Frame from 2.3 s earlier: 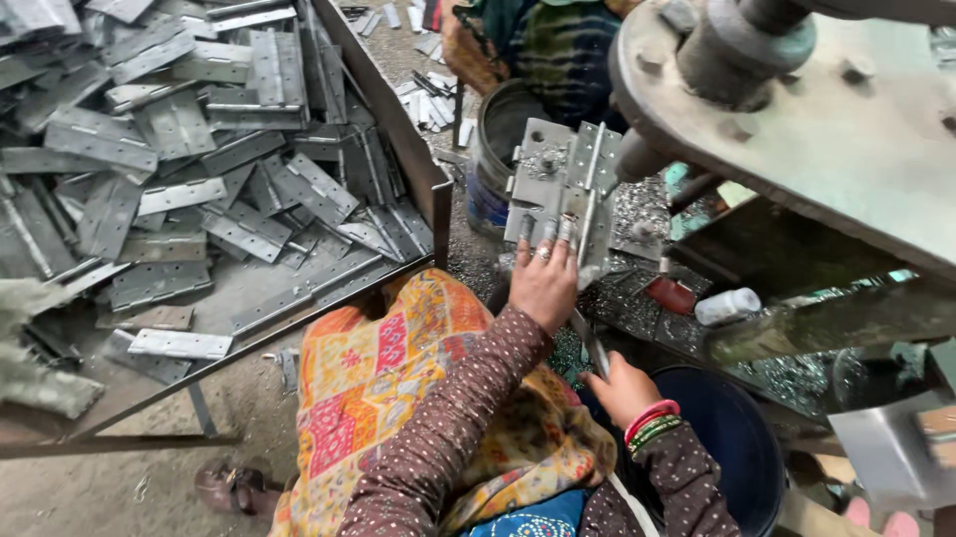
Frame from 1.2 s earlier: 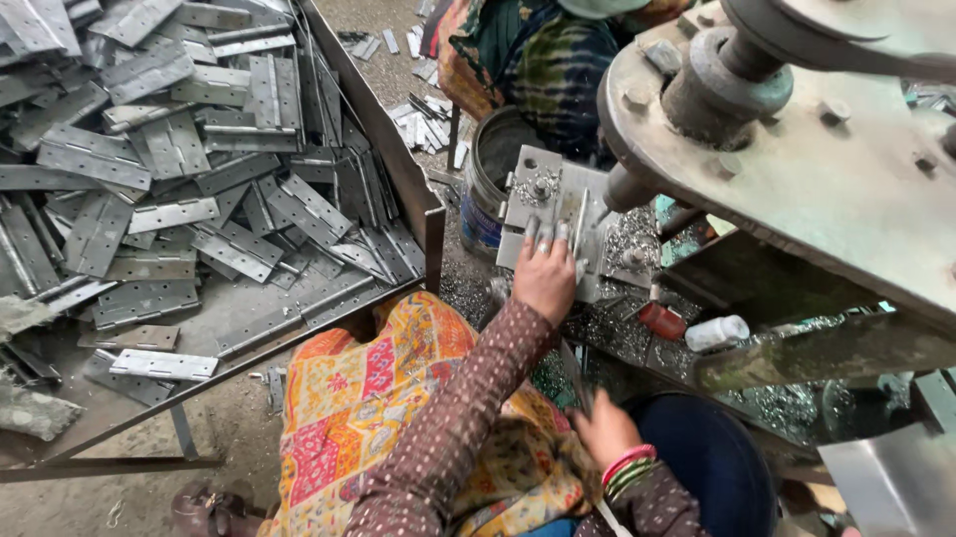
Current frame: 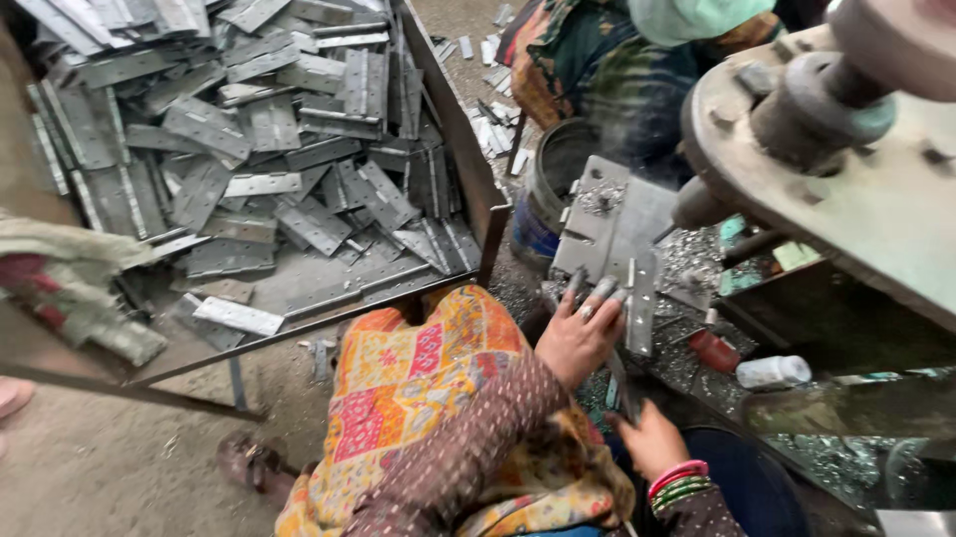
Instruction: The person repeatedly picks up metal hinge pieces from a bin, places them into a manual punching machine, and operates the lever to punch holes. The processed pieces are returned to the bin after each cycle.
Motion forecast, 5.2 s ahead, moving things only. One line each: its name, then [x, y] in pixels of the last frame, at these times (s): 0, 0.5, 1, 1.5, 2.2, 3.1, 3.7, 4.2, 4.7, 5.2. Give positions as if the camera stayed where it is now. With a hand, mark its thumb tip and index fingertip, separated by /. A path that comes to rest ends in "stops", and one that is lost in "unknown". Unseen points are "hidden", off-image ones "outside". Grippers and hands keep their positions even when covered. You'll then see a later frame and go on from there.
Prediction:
metal machine lever: [623, 388] [623, 390] [611, 386] [599, 394] [612, 382] [605, 384] [606, 386] [602, 386] [614, 390] [625, 383]
steel hinge: [633, 306] [616, 245] [628, 260] [638, 261] [631, 239] [631, 234] [632, 233] [629, 214] [646, 200] [646, 200]
steel hinge: [239, 316] [239, 316] [239, 316] [239, 316] [239, 316] [239, 316] [239, 316] [239, 316] [239, 316] [194, 314]
left hand: [612, 329]/[619, 312] [643, 284]/[653, 261] [632, 301]/[614, 284] [623, 297]/[623, 278] [619, 277]/[616, 268] [621, 276]/[615, 272] [622, 266]/[611, 270] [620, 249]/[614, 243] [499, 236]/[498, 222] [232, 301]/[213, 291]
right hand: [608, 417]/[629, 417] [608, 415]/[629, 417] [601, 416]/[621, 410] [591, 419]/[613, 412] [600, 413]/[622, 413] [595, 408]/[612, 406] [595, 413]/[616, 412] [595, 420]/[615, 415] [600, 413]/[606, 407] [596, 404]/[609, 408]

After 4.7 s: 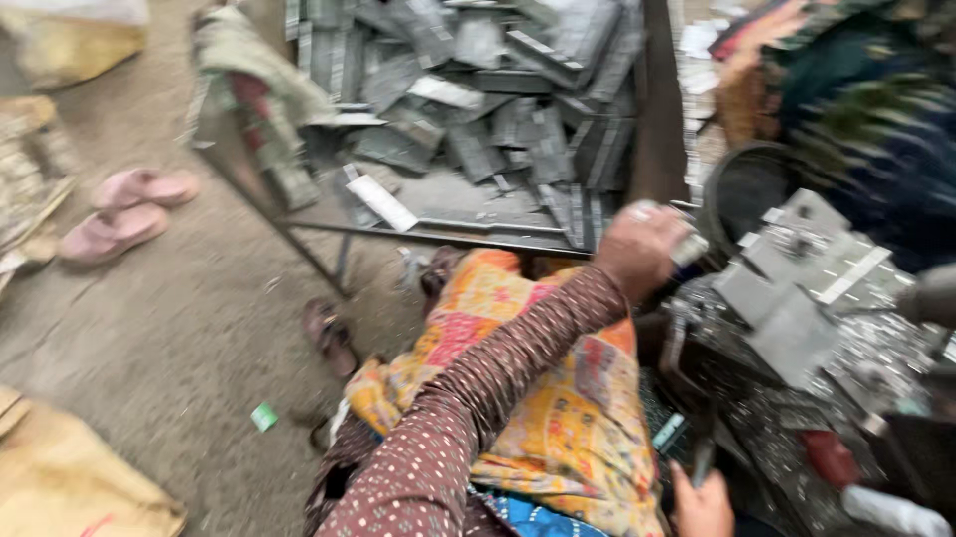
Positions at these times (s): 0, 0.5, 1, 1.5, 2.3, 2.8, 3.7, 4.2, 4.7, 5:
steel hinge: [381, 203] [361, 202] [366, 196] [434, 191] [822, 332] [845, 328] [859, 291] [881, 272] [857, 327] [848, 394]
left hand: [669, 245]/[676, 230] [386, 202]/[375, 188] [374, 203]/[361, 189] [453, 212]/[430, 181] [770, 364]/[778, 299] [792, 355]/[796, 333] [806, 321]/[807, 306] [817, 300]/[812, 297] [779, 364]/[787, 354] [793, 393]/[802, 382]
right hand: [677, 462]/[684, 460] [673, 451]/[685, 461] [675, 465]/[687, 475] [672, 464]/[690, 472] [682, 469]/[702, 483] [671, 460]/[691, 468] [672, 458]/[691, 473] [667, 458]/[686, 469] [681, 466]/[705, 479] [683, 467]/[703, 478]

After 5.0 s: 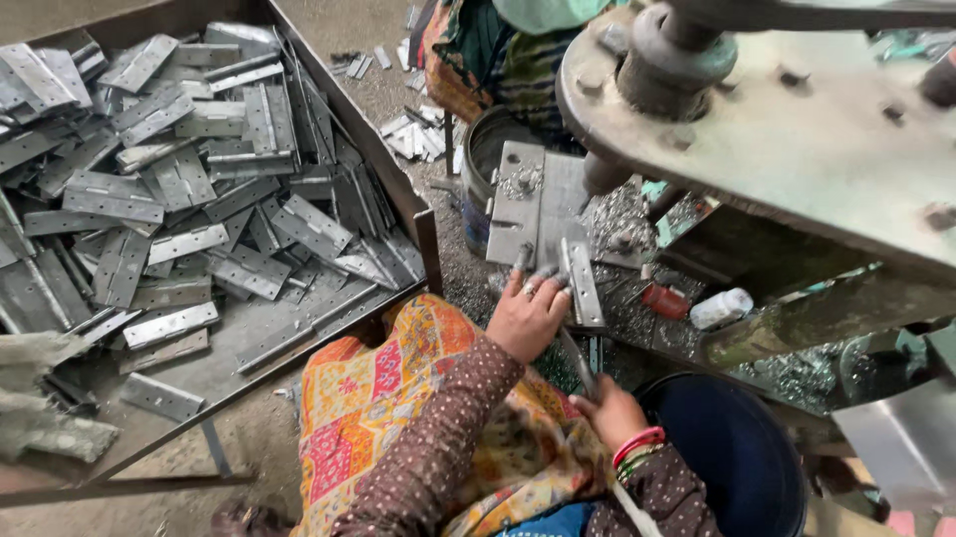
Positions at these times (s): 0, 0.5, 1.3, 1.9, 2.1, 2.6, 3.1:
steel hinge: [577, 283] [544, 234] [565, 235] [562, 216] [563, 221] [564, 206] [563, 189]
left hand: [564, 301]/[564, 289] [539, 254]/[532, 235] [557, 260]/[553, 247] [555, 247]/[550, 231] [553, 258]/[551, 244] [557, 254]/[556, 247] [554, 237]/[552, 228]

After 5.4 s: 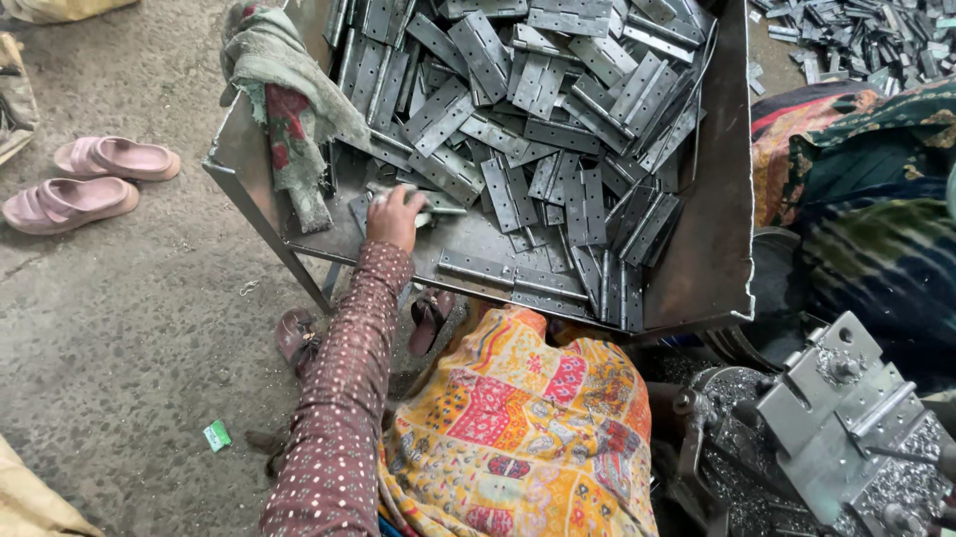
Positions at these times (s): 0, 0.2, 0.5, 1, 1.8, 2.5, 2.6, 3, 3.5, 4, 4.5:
metal machine lever: hidden outside [707, 524] [700, 524] [684, 509] [666, 513] [686, 508] [670, 513] [703, 521] [702, 522] [672, 503]
steel hinge: [426, 210] [431, 233] [701, 310] [896, 494] [923, 451] [911, 435] [925, 417] [929, 421] [918, 534] [877, 447] [907, 466]
left hand: [416, 204]/[421, 200] [430, 224]/[430, 223] [643, 313]/[643, 307] [812, 514]/[803, 452] [834, 446]/[825, 417] [812, 431]/[812, 419] [817, 419]/[813, 410] [828, 408]/[817, 403] [799, 498]/[820, 492] [814, 460]/[799, 416] [831, 444]/[832, 407]

